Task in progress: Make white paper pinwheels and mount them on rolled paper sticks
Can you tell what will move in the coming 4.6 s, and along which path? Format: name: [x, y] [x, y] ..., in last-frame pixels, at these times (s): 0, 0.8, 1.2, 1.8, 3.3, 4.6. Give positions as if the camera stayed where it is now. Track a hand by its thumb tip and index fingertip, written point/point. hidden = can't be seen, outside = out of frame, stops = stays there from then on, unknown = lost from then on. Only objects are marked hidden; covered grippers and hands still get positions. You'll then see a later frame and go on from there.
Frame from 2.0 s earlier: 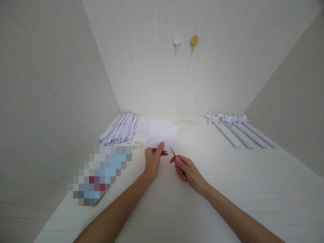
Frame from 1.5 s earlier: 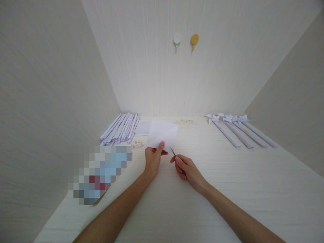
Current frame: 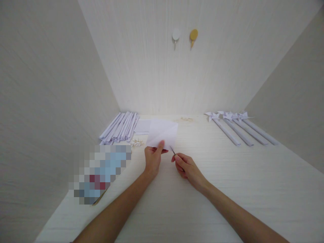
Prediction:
left hand: [165, 141]/[166, 143] [165, 140]/[166, 143] [165, 141]/[166, 142] [166, 141]/[167, 148] stops

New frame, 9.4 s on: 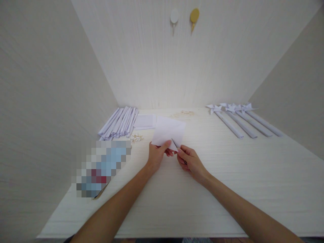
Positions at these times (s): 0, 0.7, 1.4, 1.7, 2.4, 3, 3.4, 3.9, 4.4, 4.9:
left hand: [171, 141]/[171, 149] [172, 142]/[172, 149] [173, 142]/[173, 149] [173, 142]/[172, 149] [174, 142]/[173, 149] [174, 142]/[173, 148] [175, 142]/[173, 149] [175, 143]/[173, 149] [175, 143]/[173, 149] [169, 139]/[168, 142]

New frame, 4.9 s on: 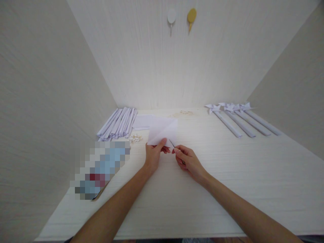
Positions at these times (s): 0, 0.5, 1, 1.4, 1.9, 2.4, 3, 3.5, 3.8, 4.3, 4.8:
creased white paper square: [163, 132] [156, 130] [168, 133] [167, 132] [160, 129] stops
small metal thread snips: [177, 150] [179, 147] [182, 144] [181, 145] [177, 150] stops
left hand: [167, 139]/[167, 142] [161, 136]/[158, 134] [163, 137]/[163, 141] [172, 141]/[169, 142] [164, 137]/[163, 141] stops
right hand: [173, 149]/[174, 154] [177, 146]/[174, 151] [180, 143]/[178, 144] [178, 146]/[175, 145] [174, 148]/[171, 152] [172, 149]/[170, 155] stops

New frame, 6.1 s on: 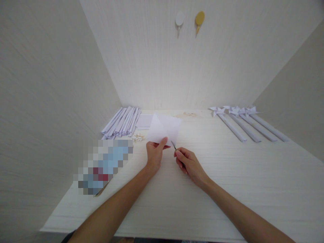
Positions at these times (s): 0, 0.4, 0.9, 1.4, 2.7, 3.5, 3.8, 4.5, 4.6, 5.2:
left hand: [168, 137]/[167, 139] [168, 138]/[169, 141] [168, 138]/[169, 144] [170, 139]/[170, 146] [171, 140]/[170, 148] [172, 141]/[171, 147] [172, 142]/[171, 149] stops

